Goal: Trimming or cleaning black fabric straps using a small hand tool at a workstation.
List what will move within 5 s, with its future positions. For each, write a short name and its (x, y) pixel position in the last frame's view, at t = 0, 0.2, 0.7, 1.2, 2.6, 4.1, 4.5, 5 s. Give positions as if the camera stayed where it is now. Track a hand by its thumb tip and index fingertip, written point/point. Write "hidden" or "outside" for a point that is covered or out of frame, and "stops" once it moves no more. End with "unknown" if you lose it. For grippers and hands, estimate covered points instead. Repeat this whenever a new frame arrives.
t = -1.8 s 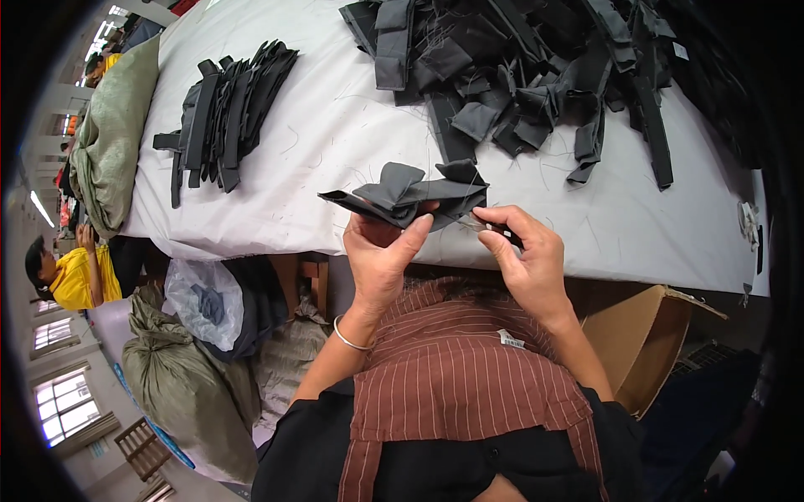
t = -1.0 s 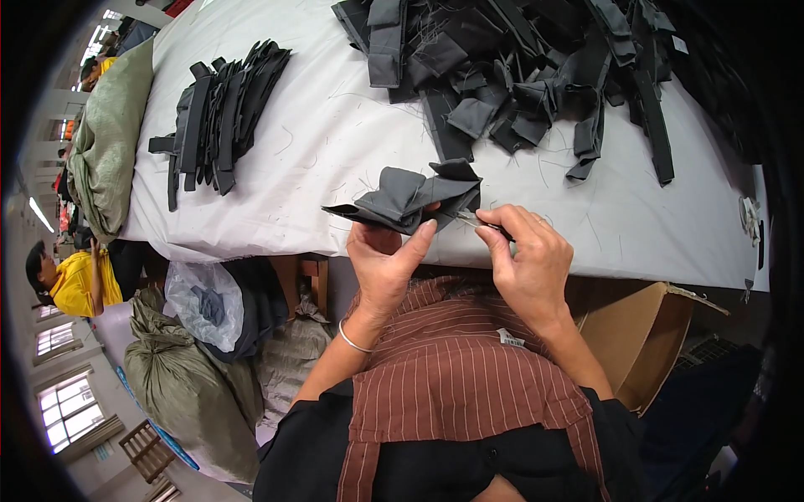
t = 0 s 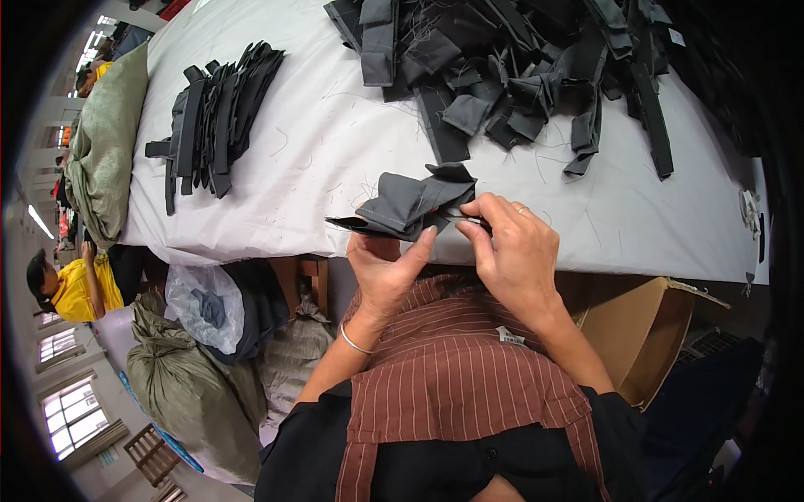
black fabric strap: (406, 205) (405, 204) (403, 203) (404, 202) (433, 230) (430, 234) (432, 238) (440, 244)
thread snips with neon yellow cord: (470, 218) (469, 219) (460, 216) (447, 210) (471, 191) (473, 190) (450, 190) (483, 167)
left hand: (433, 234)/(403, 202) (431, 234)/(402, 201) (425, 233)/(395, 197) (430, 233)/(398, 198) (425, 210)/(425, 199) (432, 215)/(417, 205) (438, 223)/(415, 200) (445, 238)/(437, 188)
right hand: (465, 225)/(475, 217) (466, 224)/(477, 218) (456, 219)/(463, 210) (448, 212)/(459, 211) (475, 196)/(475, 183) (471, 196)/(475, 187) (458, 191)/(462, 182) (484, 164)/(488, 156)

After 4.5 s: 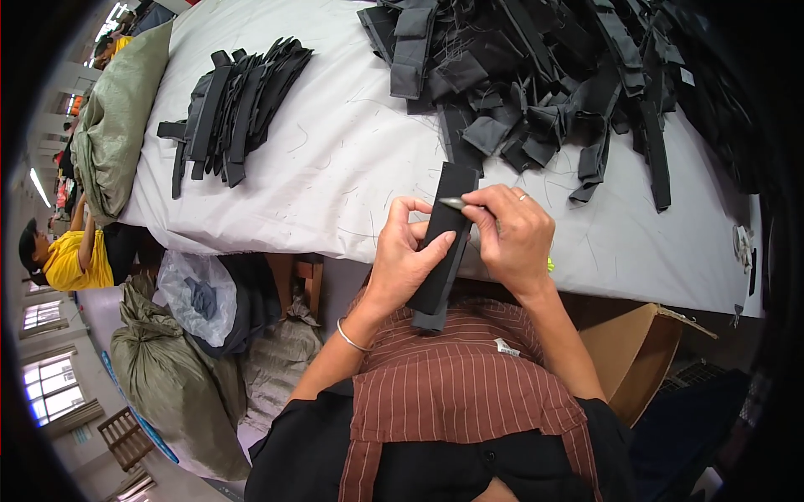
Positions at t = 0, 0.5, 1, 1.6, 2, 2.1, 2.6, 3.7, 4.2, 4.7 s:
black fabric strap: (442, 248) (449, 255) (446, 260) (432, 259) (433, 260) (432, 260) (432, 259) (432, 259) (440, 269) (441, 268)
thread snips with neon yellow cord: (465, 205) (497, 186) (502, 205) (509, 215) (462, 260) (459, 261) (458, 267) (461, 259) (457, 247) (460, 246)
left hand: (449, 235)/(429, 211) (455, 250)/(450, 202) (450, 262)/(456, 210) (415, 247)/(434, 250) (428, 237)/(440, 246) (436, 236)/(443, 240) (437, 237)/(444, 224) (438, 241)/(443, 215) (443, 261)/(448, 220) (440, 261)/(447, 225)
right hand: (472, 206)/(477, 198) (499, 184)/(503, 176) (507, 202)/(510, 193) (507, 220)/(506, 208) (465, 264)/(466, 251) (464, 267)/(464, 255) (462, 272)/(466, 262) (465, 259)/(469, 255) (463, 251)/(468, 245) (467, 248)/(471, 243)

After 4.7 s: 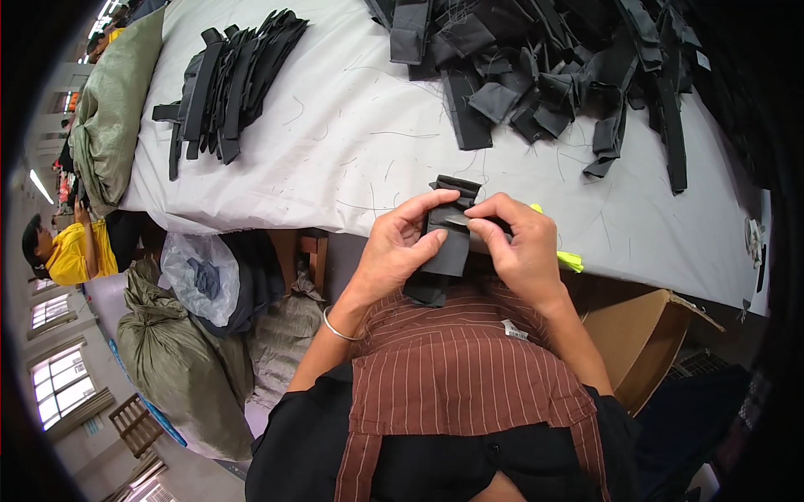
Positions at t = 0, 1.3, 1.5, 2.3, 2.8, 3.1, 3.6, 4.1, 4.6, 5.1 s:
thread snips with neon yellow cord: (467, 220) (485, 225) (483, 225) (513, 191) (501, 201) (495, 208) (494, 213) (491, 210) (485, 209) (471, 204)
right hand: (475, 222)/(479, 217) (491, 229)/(495, 225) (490, 228)/(493, 222) (482, 197)/(481, 208) (475, 209)/(463, 209) (478, 214)/(472, 202) (498, 220)/(497, 202) (494, 221)/(492, 203) (488, 216)/(488, 198) (484, 208)/(477, 197)

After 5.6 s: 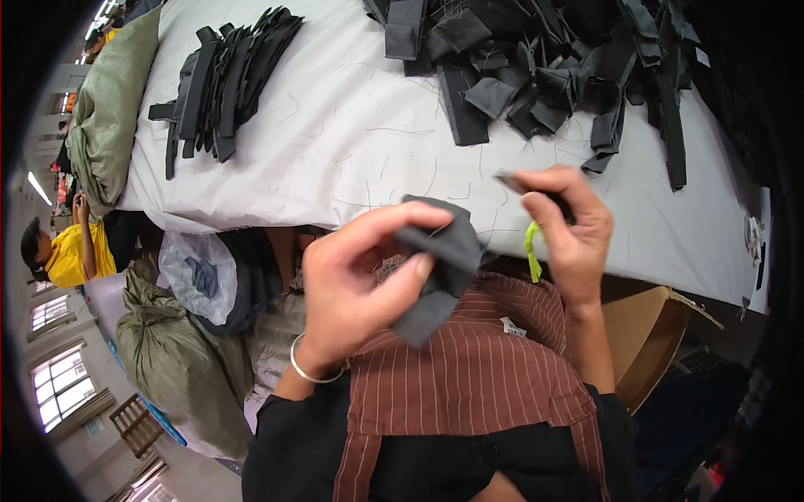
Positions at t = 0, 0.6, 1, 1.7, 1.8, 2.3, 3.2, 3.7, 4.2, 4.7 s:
black fabric strap: (440, 264) (430, 178) (433, 177) (433, 180) (435, 180) (435, 180) (440, 180) (434, 180) (439, 185) (445, 186)
thread snips with neon yellow cord: (525, 190) (488, 229) (486, 223) (473, 226) (467, 228) (474, 205) (464, 250) (500, 212) (482, 199) (460, 204)
left hand: (425, 251)/(436, 214) (423, 220)/(414, 208) (423, 222)/(431, 193) (428, 223)/(438, 193) (430, 223)/(440, 194) (430, 226)/(438, 189) (424, 222)/(424, 200) (430, 217)/(430, 196) (436, 227)/(438, 202) (438, 234)/(443, 211)
right hand: (511, 197)/(509, 180) (482, 234)/(482, 223) (481, 228)/(481, 219) (469, 231)/(474, 220) (464, 232)/(470, 220) (465, 215)/(464, 203) (461, 242)/(453, 234) (481, 223)/(484, 202) (471, 203)/(477, 190) (457, 208)/(464, 197)

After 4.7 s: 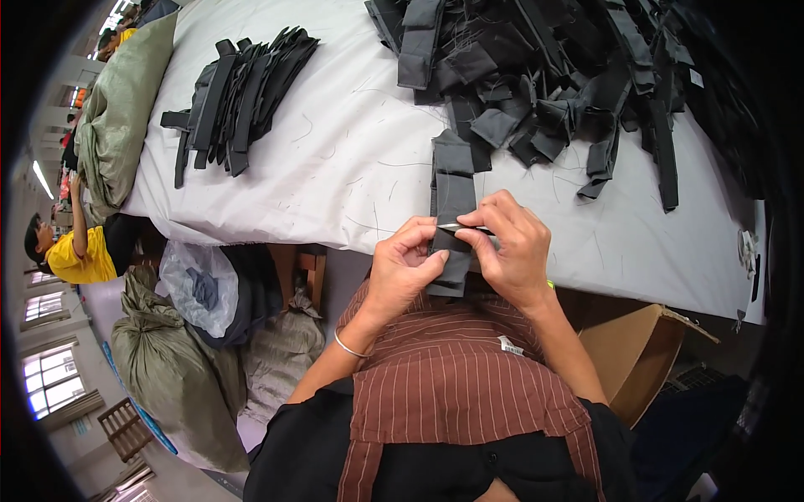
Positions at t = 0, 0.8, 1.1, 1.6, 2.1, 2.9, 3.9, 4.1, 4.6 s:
black fabric strap: (452, 211) (454, 217) (437, 242) (435, 246) (436, 247) (427, 204) (445, 196) stops
thread snips with neon yellow cord: (466, 228) (486, 216) (475, 239) (474, 224) (508, 191) (492, 230) (489, 227) (489, 227) (482, 222)
left hand: (443, 256)/(449, 234) (444, 237)/(427, 190) (412, 215)/(436, 200) (431, 227)/(447, 212) (432, 245)/(446, 229) (441, 208)/(426, 184) (461, 205)/(444, 184) stops
right hand: (463, 232)/(470, 221) (455, 232)/(457, 203) (449, 253)/(436, 217) (456, 215)/(459, 192) (473, 191)/(469, 181) (485, 240)/(490, 220) (497, 231)/(497, 222) (497, 230)/(498, 223) (491, 226)/(487, 214)

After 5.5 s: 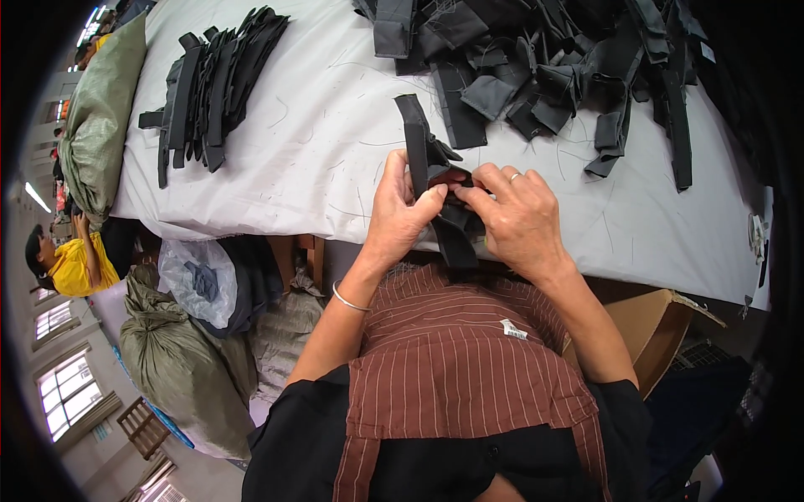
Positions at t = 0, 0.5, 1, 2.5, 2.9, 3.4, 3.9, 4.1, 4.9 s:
black fabric strap: (430, 178) (429, 177) (428, 177) (349, 226) (346, 226) (230, 124) (190, 112) (190, 106) (190, 106)
thread snips with neon yellow cord: (464, 201) (462, 200) (462, 200) (482, 266) (483, 268) (466, 228) (461, 232) (473, 221) (486, 196)
black fabric strap: (393, 24) (393, 24) (393, 24) (393, 24) (393, 24) (393, 24) (393, 24) (393, 24) (380, 125)
left hand: (443, 185)/(431, 156) (443, 185)/(430, 157) (443, 185)/(431, 157) (376, 216)/(352, 186) (378, 217)/(355, 184) (243, 122)/(216, 89) (233, 76)/(211, 60) (359, 47)/(353, 27) (361, 103)/(396, 107)
right hand: (484, 205)/(467, 191) (474, 203)/(477, 203) (473, 202)/(470, 200) (445, 260)/(443, 248) (443, 280)/(451, 287) (457, 227)/(447, 217) (460, 230)/(445, 222) (460, 224)/(451, 214) (468, 206)/(467, 173)

